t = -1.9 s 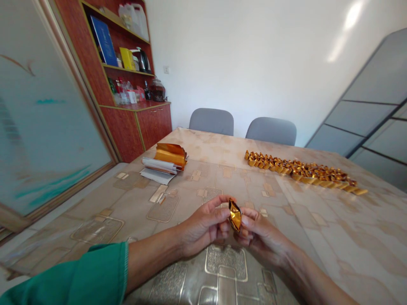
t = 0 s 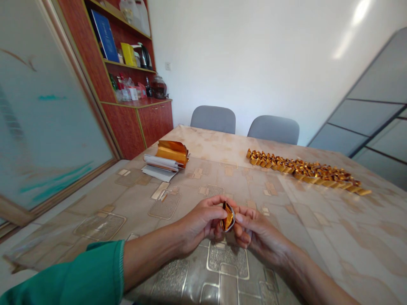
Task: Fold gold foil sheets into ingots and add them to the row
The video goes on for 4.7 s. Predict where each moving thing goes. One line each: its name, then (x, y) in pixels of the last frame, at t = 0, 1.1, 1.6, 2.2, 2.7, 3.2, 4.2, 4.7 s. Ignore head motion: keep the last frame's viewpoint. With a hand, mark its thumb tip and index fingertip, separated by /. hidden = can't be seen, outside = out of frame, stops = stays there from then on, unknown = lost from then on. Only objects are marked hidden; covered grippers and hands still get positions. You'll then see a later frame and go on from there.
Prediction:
gold foil ingot: (228, 217) (228, 217) (227, 219) (235, 217) (235, 222) (235, 220) (234, 216) (233, 209)
left hand: (232, 216)/(233, 208) (231, 222)/(234, 209) (227, 223)/(234, 209) (233, 217)/(235, 205) (235, 221)/(235, 208) (235, 220)/(234, 208) (234, 218)/(234, 207) (231, 209)/(233, 201)
right hand: (236, 214)/(228, 216) (235, 216)/(231, 220) (235, 217)/(229, 220) (240, 211)/(231, 214) (231, 214)/(227, 218) (236, 210)/(228, 215) (234, 214)/(226, 212) (249, 198)/(234, 214)

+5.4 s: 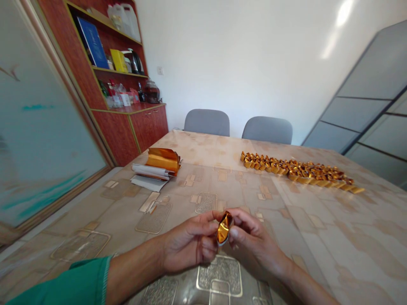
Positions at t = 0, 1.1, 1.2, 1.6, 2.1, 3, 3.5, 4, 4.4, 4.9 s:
gold foil ingot: (223, 229) (220, 214) (221, 214) (220, 214) (221, 216) (224, 214) (223, 214) (223, 215) stops
left hand: (219, 226)/(225, 220) (220, 213)/(222, 215) (219, 213)/(222, 215) (220, 215)/(223, 220) (225, 225)/(226, 217) (224, 220)/(221, 209) (223, 217)/(220, 208) (226, 222)/(216, 215) (224, 217)/(220, 211) (226, 224)/(224, 208)
right hand: (231, 227)/(222, 219) (226, 225)/(221, 220) (225, 225)/(220, 221) (225, 224)/(225, 227) (226, 220)/(230, 225) (225, 216)/(232, 224) (225, 216)/(228, 219) stops

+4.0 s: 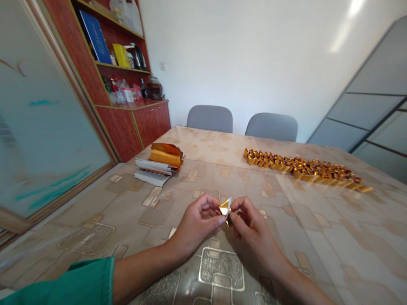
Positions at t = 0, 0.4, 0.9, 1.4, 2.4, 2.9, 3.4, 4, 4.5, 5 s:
gold foil ingot: (226, 210) (226, 212) (227, 213) (226, 214) (225, 214) (227, 216) (225, 218) (226, 218) (226, 218) (231, 219)
left hand: (229, 217)/(219, 211) (228, 213)/(223, 206) (229, 219)/(227, 203) (227, 220)/(229, 203) (224, 212)/(226, 203) (225, 218)/(229, 206) (228, 230)/(228, 208) (230, 233)/(228, 212) (229, 232)/(228, 212) (229, 224)/(224, 203)
right hand: (230, 210)/(231, 213) (229, 212)/(231, 215) (229, 212)/(232, 215) (227, 214)/(231, 215) (228, 214)/(234, 219) (228, 216)/(239, 223) (235, 222)/(236, 228) (240, 222)/(239, 228) (233, 224)/(236, 231) (228, 231)/(236, 221)

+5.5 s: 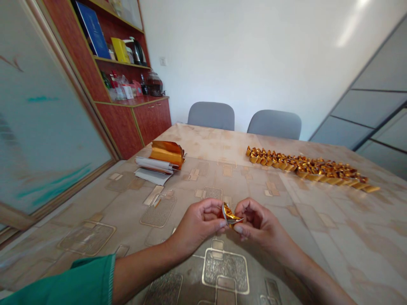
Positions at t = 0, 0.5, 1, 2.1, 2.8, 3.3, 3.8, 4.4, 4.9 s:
gold foil ingot: (230, 215) (232, 211) (227, 212) (233, 227) (233, 225) (233, 225) (231, 225) (225, 230) (224, 231)
left hand: (232, 224)/(227, 211) (227, 212)/(225, 204) (224, 211)/(227, 212) (232, 220)/(234, 227) (227, 220)/(226, 218) (226, 217)/(226, 213) (227, 216)/(225, 218) (231, 219)/(223, 219) (232, 222)/(223, 220)
right hand: (235, 226)/(238, 219) (234, 223)/(238, 225) (239, 222)/(236, 222) (239, 223)/(244, 243) (238, 223)/(244, 242) (237, 227)/(234, 238) (236, 224)/(233, 235) (233, 228)/(232, 238) (232, 228)/(229, 236)

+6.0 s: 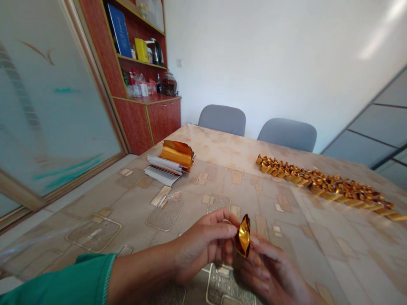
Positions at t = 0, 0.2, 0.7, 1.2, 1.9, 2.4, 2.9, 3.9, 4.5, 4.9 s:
gold foil ingot: (244, 236) (248, 231) (244, 223) (248, 231) (245, 230) (251, 231) (246, 231) (246, 229) (246, 231) (252, 219)
left hand: (242, 234)/(238, 229) (243, 241)/(242, 221) (243, 237)/(233, 219) (240, 237)/(237, 230) (239, 235)/(244, 233) (240, 238)/(241, 233) (238, 237)/(240, 231) (240, 236)/(237, 228) (240, 233)/(236, 226) (231, 211)/(230, 209)
right hand: (250, 238)/(245, 248) (257, 236)/(251, 245) (254, 231)/(246, 224) (244, 237)/(241, 236) (243, 237)/(236, 235) (242, 242)/(237, 229) (246, 239)/(239, 237) (247, 239)/(243, 234) (242, 234)/(241, 236) (251, 223)/(250, 223)

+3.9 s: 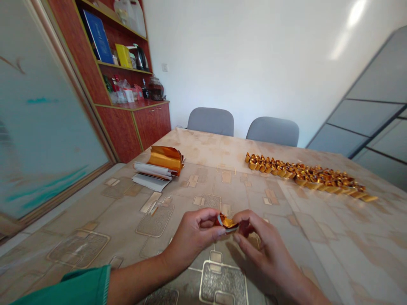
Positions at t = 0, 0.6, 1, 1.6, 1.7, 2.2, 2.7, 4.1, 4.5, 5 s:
gold foil ingot: (228, 224) (228, 225) (235, 214) (302, 191) (300, 186) (298, 179) stops
left hand: (229, 232)/(227, 225) (229, 229)/(225, 223) (219, 209)/(220, 208) (220, 222)/(223, 223) (220, 222)/(223, 223) (220, 221)/(222, 224) (219, 220)/(223, 224) (195, 180)/(203, 178) (168, 150)/(167, 148) unknown
right hand: (236, 234)/(232, 230) (231, 230)/(231, 232) (239, 219)/(239, 219) (298, 192)/(299, 192) (296, 189)/(298, 190) (295, 181)/(300, 181) (294, 180)/(300, 179) (286, 186)/(286, 186) (259, 204)/(256, 205) (259, 207)/(257, 212)

